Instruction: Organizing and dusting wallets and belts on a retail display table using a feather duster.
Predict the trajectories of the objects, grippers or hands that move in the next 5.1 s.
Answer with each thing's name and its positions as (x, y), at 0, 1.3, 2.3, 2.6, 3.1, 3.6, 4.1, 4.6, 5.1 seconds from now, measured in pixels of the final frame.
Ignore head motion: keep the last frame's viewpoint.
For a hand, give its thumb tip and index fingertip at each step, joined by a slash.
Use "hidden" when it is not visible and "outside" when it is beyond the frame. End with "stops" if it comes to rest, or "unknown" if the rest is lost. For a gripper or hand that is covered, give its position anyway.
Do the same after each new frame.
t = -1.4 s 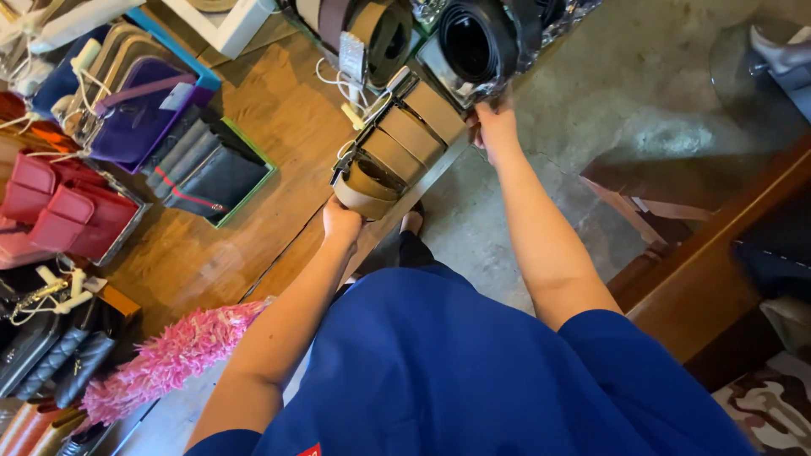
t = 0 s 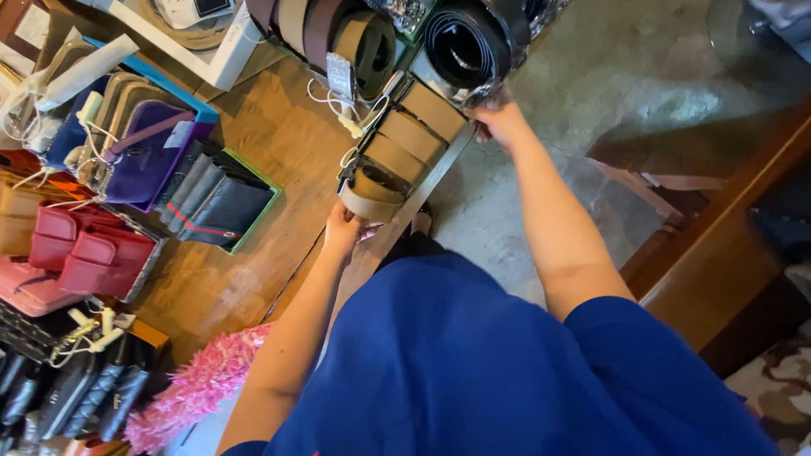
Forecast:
box of tan belts: (403, 148) (339, 243) (382, 192) (414, 158) (405, 158) (337, 154) (331, 115) (329, 96) (325, 103)
left hand: (362, 217)/(358, 201) (319, 232)/(320, 232) (353, 222)/(348, 215) (374, 217)/(373, 204) (418, 229)/(419, 227) (385, 181)/(307, 175) (392, 170)/(343, 122) (380, 148)/(343, 98) (375, 135)/(332, 95)
right hand: (472, 116)/(478, 105) outside (578, 32)/(596, 1) (482, 121)/(459, 86) (447, 171)/(395, 132) (383, 150)/(363, 118) (435, 123)/(382, 113) (414, 62)/(370, 42) (408, 63)/(369, 47)

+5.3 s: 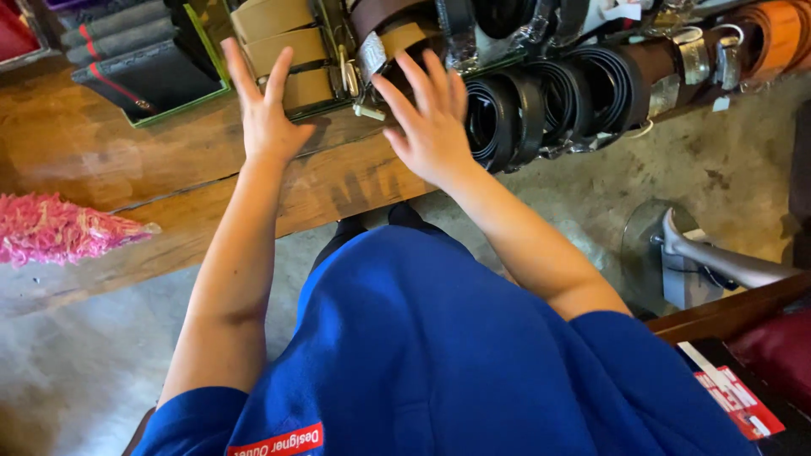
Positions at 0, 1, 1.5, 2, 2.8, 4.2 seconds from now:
box of tan belts: (285, 48) (264, 41) stops
box of coiled black belts: (547, 108) (446, 130) (404, 143) (399, 148) (392, 158) (421, 151)
box of dark brown belts with silver buckles: (678, 70) (678, 70) (638, 76) (628, 86) (582, 110) (572, 89)
left hand: (318, 123)/(292, 54) (369, 195)/(372, 175) (325, 206)/(325, 188) (322, 206)/(323, 190) (314, 198)/(294, 165) (325, 188)/(308, 162)
right hand: (394, 128)/(386, 77) (519, 110)/(554, 68) (649, 61)/(698, 32) (672, 58)/(729, 56) (601, 90)/(668, 79) (667, 84)/(675, 62)

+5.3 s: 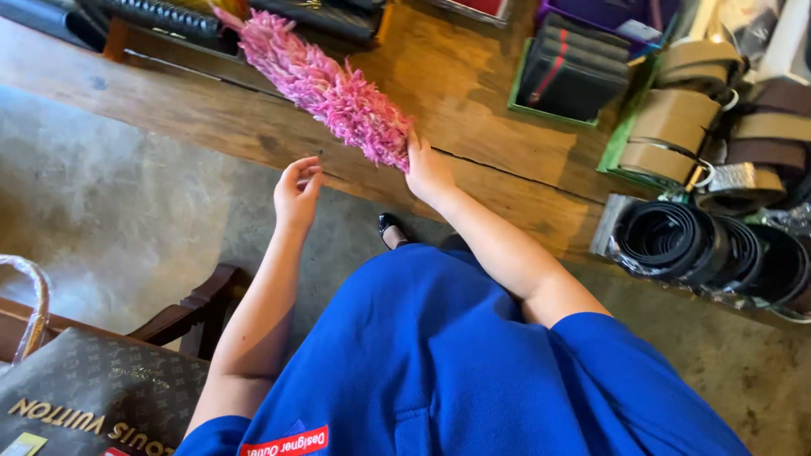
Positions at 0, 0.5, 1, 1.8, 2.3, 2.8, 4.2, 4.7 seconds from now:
pink feather duster: (329, 91) (480, 115) (414, 174) (529, 96) (477, 48) stops
tray of black quilted wallets: (323, 15) (323, 15) (323, 15) (323, 15) outside outside (338, 71) (347, 107)
left hand: (320, 173)/(316, 161) (295, 138)/(294, 132) (282, 62)/(287, 57) (311, 45)/outside (345, 22)/outside (315, 65)/(319, 26) (311, 111)/(263, 47) (327, 118)/(330, 125)
right hand: (402, 168)/(410, 134) (520, 205)/(528, 200) (491, 231)/(503, 231) (483, 189)/(487, 197) (437, 114)/(482, 84) (357, 22)/outside (403, 101)/(434, 61) (378, 90)/(392, 81)

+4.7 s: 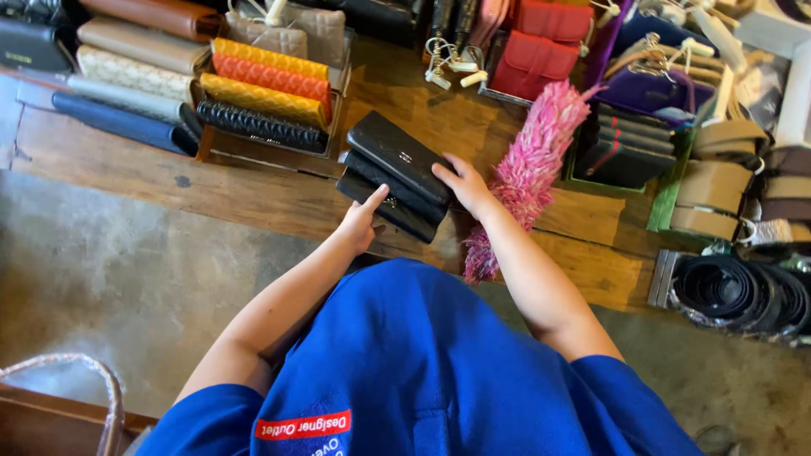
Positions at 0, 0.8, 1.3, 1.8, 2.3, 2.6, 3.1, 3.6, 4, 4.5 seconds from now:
tray of black quilted wallets: (395, 175) (452, 149) (197, 8) (160, 5) outside stops
tray of pink and black wallets: (463, 28) (463, 28) (463, 28) (463, 28) (463, 28) (463, 28) outside (468, 103) (441, 214) (380, 227)
left hand: (383, 190)/(376, 190) (410, 198)/(400, 128) (162, 52)/(172, 8) (109, 46)/(107, 21) (102, 5)/outside (162, 33)/outside (277, 94)/(277, 60) (389, 170)/(399, 144) (426, 193)/(439, 144) (352, 229)/(340, 185)
right hand: (436, 167)/(440, 153) (465, 196)/(448, 185) (237, 80)/(264, 52) (303, 40)/(308, 18) (431, 67)/(442, 35) (452, 75)/(458, 58) (504, 73)/(527, 58) (434, 187)/(448, 174) (464, 260)/(468, 259) (442, 243)/(444, 237)

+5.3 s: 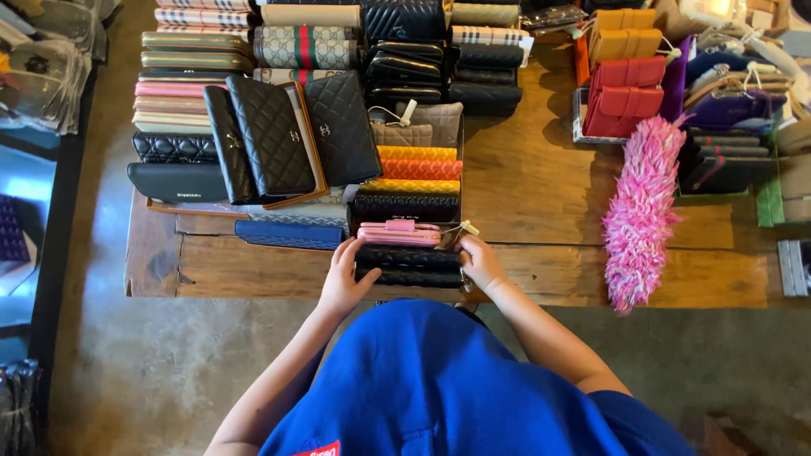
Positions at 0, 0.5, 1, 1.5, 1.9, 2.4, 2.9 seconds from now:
pink feather duster: (642, 213) (642, 213) (615, 214) (524, 218) (538, 195) (530, 206) (529, 220)
tray of pink and black wallets: (405, 256) (407, 256) (383, 266) stops
left hand: (378, 273)/(360, 235) (428, 258)/(424, 221) (418, 239)/(413, 217) (488, 189)/(493, 175) (533, 193)/(532, 163) (516, 203)/(511, 183) (507, 215)/(514, 193)
right hand: (464, 253)/(460, 249) (536, 239)/(538, 231) (583, 271)/(620, 238) (563, 279)/(559, 244) (552, 232)/(543, 200) (543, 230)/(537, 203) (547, 243)/(538, 212)

